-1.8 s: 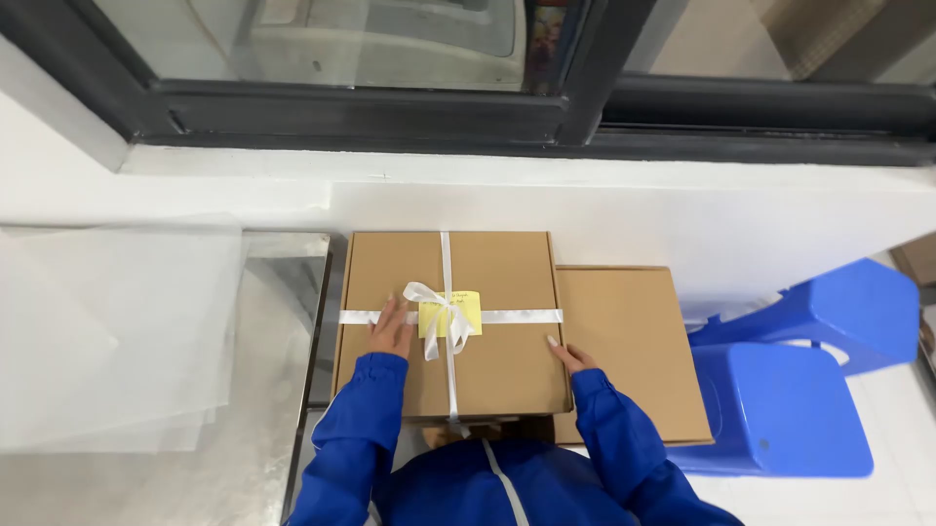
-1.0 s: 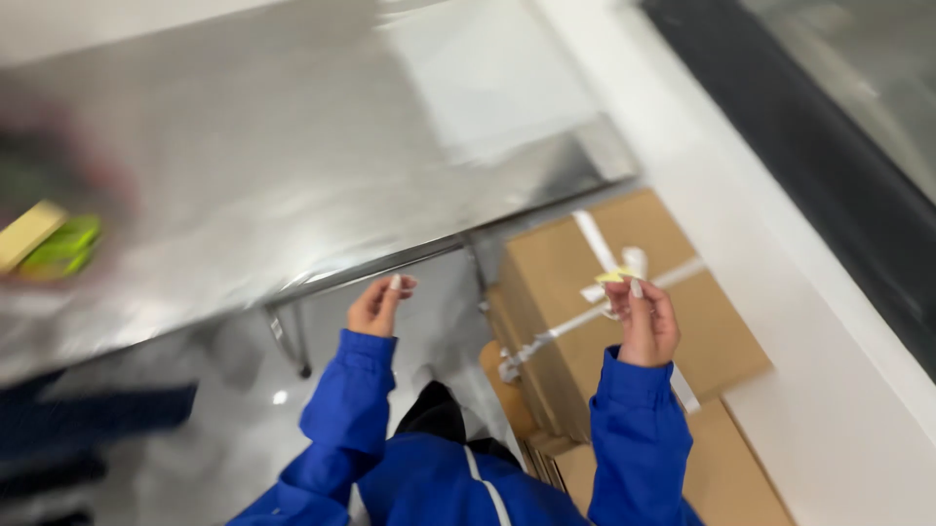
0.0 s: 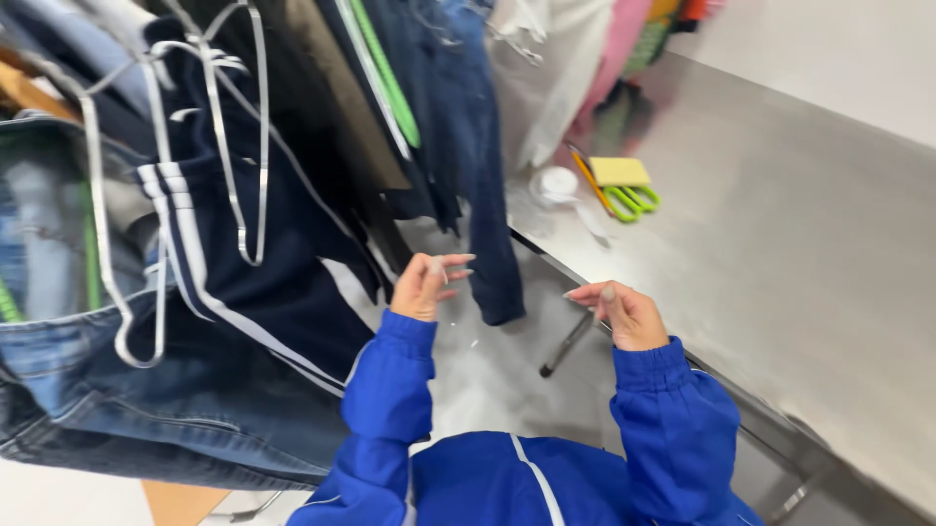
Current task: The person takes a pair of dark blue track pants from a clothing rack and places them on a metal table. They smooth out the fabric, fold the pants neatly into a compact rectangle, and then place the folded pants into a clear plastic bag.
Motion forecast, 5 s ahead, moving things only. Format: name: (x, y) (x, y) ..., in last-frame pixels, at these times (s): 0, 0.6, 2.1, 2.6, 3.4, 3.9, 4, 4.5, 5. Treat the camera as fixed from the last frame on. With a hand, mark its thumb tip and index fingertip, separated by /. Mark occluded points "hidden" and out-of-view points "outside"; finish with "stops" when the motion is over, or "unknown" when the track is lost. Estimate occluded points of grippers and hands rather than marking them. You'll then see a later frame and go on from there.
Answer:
navy track pants with white stripes: (256, 248) (256, 248) (336, 199) (338, 205) (511, 367) (579, 397) (607, 398) (733, 423) (817, 482)
left hand: (442, 259)/(447, 275) (452, 245)/(464, 256) (447, 272)/(441, 276) (381, 254)/(359, 238) (485, 319)/(488, 300) (609, 337)/(593, 322) (638, 342)/(632, 317) (674, 352)/(660, 317) (824, 395)/(803, 377)
right hand: (602, 280)/(577, 297) (552, 249)/(548, 241) (377, 227)/(386, 198) (442, 281)/(446, 270) (535, 297)/(515, 274) (607, 347)/(612, 310) (653, 343)/(657, 319) (910, 448)/outside outside

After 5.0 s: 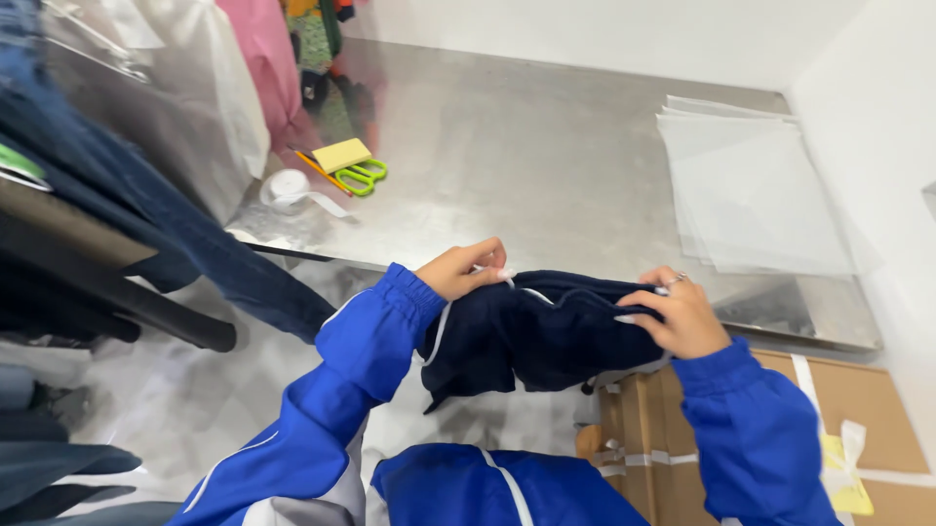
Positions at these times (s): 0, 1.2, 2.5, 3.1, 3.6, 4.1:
navy track pants with white stripes: (534, 336) (548, 358) (549, 360) (552, 349) (554, 354) (565, 342)
left hand: (509, 274)/(498, 267) (562, 329)/(570, 321) (575, 322)/(573, 333) (544, 333)/(553, 349) (558, 317)/(558, 320) (543, 304)/(553, 300)
right hand: (631, 315)/(624, 302) (633, 288)/(618, 297) (637, 283)/(633, 289) (628, 276)/(628, 278) (627, 275)/(633, 277) (650, 272)/(656, 275)

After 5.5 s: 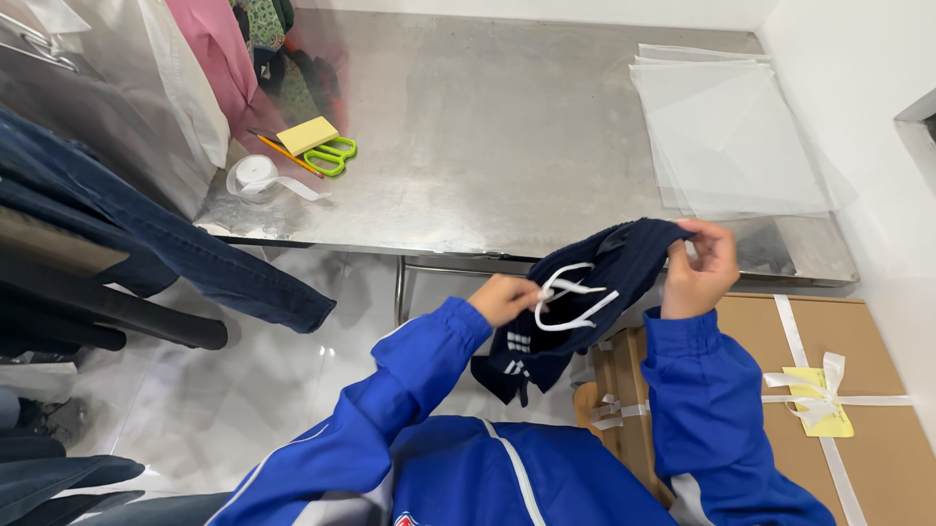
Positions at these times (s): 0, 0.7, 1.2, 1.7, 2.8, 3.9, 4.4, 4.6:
navy track pants with white stripes: (578, 304) (532, 321) (513, 315) (494, 315) (509, 293) (517, 334) stops
left hand: (546, 295)/(546, 302) (454, 256)/(445, 243) (448, 228)/(444, 223) (416, 209)/(409, 205) (434, 230)/(409, 223) (505, 295)/(505, 273) (501, 306)/(486, 285) (506, 299)/(486, 276)
right hand: (673, 234)/(686, 226) (647, 296)/(649, 298) (584, 280)/(572, 248) (541, 324)/(545, 301) (596, 254)/(626, 255) (565, 298)/(577, 280) (583, 282)/(575, 269) (586, 287)/(581, 280)

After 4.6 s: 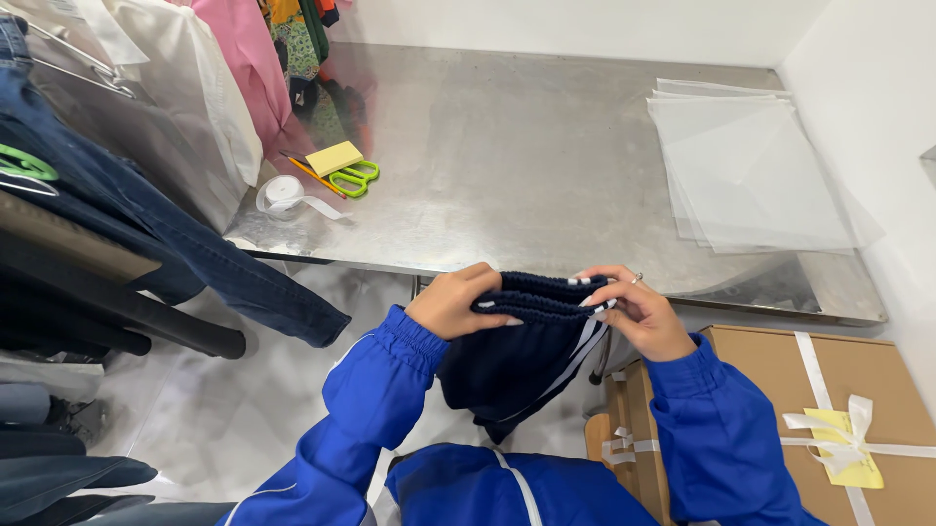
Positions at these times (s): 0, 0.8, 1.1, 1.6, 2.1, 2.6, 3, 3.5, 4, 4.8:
navy track pants with white stripes: (519, 351) (523, 345) (529, 346) (516, 362) (464, 356) (473, 350) (484, 331) (485, 310) (468, 276) (552, 177)
left hand: (512, 321)/(493, 297) (523, 325)/(504, 298) (525, 302)/(495, 287) (525, 345)/(509, 285) (390, 337)/(378, 344) (413, 332)/(411, 345) (408, 339)/(409, 329) (389, 306)/(389, 313) (367, 277)/(346, 250) (524, 126)/(525, 117)
right hand: (593, 312)/(587, 305) (591, 294)/(602, 289) (587, 301)/(591, 279) (534, 308)/(528, 279) (513, 293)/(499, 279) (513, 293)/(502, 272) (565, 267)/(559, 238) (569, 251)/(574, 218) (558, 213)/(572, 196) (688, 133)/(709, 138)

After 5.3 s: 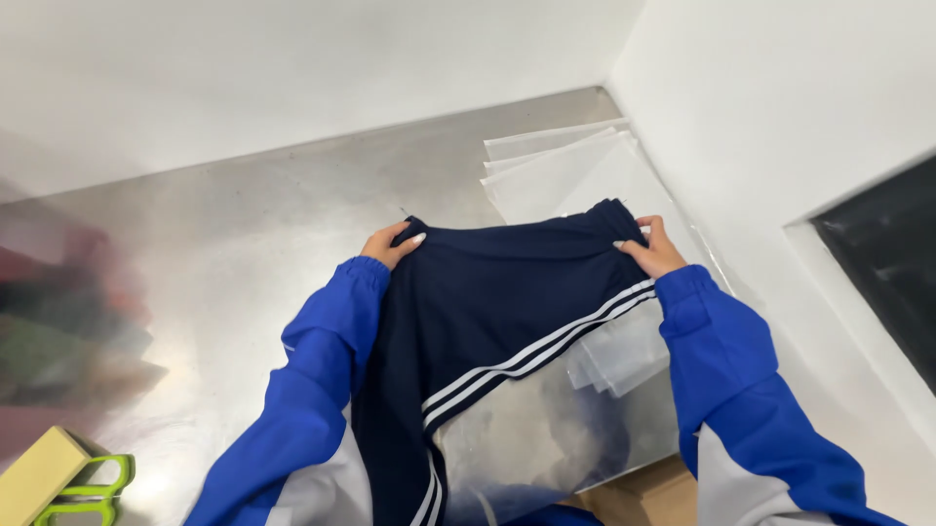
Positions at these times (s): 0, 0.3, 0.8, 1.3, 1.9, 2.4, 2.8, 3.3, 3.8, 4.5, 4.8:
navy track pants with white stripes: (483, 307) (513, 275) (528, 290) (528, 280) (528, 279) (545, 279) (524, 311) (520, 316) (513, 347) stops
left hand: (427, 235)/(416, 222) (462, 199)/(449, 186) (478, 244)/(474, 217) (467, 256)/(448, 243) (435, 342)/(428, 338) (461, 378)/(457, 368) (434, 416)/(431, 417) (467, 422)/(449, 411) (429, 408)/(450, 414) (425, 407)/(422, 388) (426, 473)/(412, 467)
right hand: (616, 247)/(634, 227) (632, 214)/(642, 197) (644, 193)/(648, 179) (541, 273)/(544, 241) (502, 323)/(504, 297) (515, 337)/(535, 315) (502, 409)/(519, 403) (472, 431)/(488, 420) (523, 438)/(497, 426) (515, 444)/(505, 428) (484, 445)/(509, 426)

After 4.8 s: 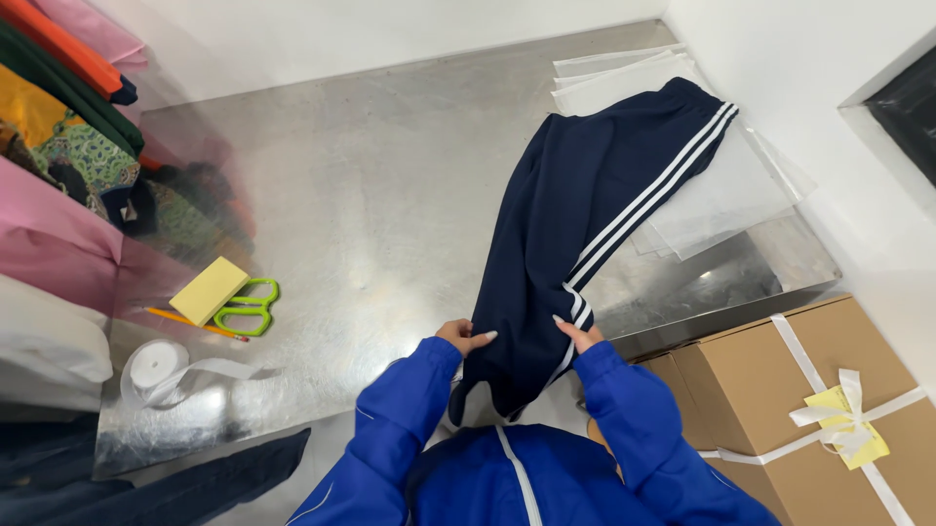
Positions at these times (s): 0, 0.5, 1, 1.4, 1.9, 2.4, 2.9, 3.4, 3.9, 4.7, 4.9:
navy track pants with white stripes: (570, 226) (573, 220) (563, 222) (574, 216) (547, 199) (464, 144) (462, 162) (445, 163) (447, 171) (434, 178) (442, 183)
left hand: (492, 337)/(478, 336) (465, 314)/(454, 311) (415, 264)/(408, 272) (448, 342)/(439, 316) (355, 274)/(362, 281) (257, 180)/(273, 187) (238, 196)/(245, 201) (193, 173)/(186, 177) (202, 208)/(184, 205) (219, 227)/(187, 222) (224, 211)/(202, 206)
right hand: (546, 308)/(565, 306) (537, 290)/(535, 297) (481, 296)/(490, 293) (491, 253)/(478, 258) (468, 198)/(460, 203) (427, 111)/(425, 112) (387, 179)/(378, 185) (353, 205)/(359, 223) (403, 217)/(401, 199) (382, 155)/(379, 150) (396, 168)/(390, 158)

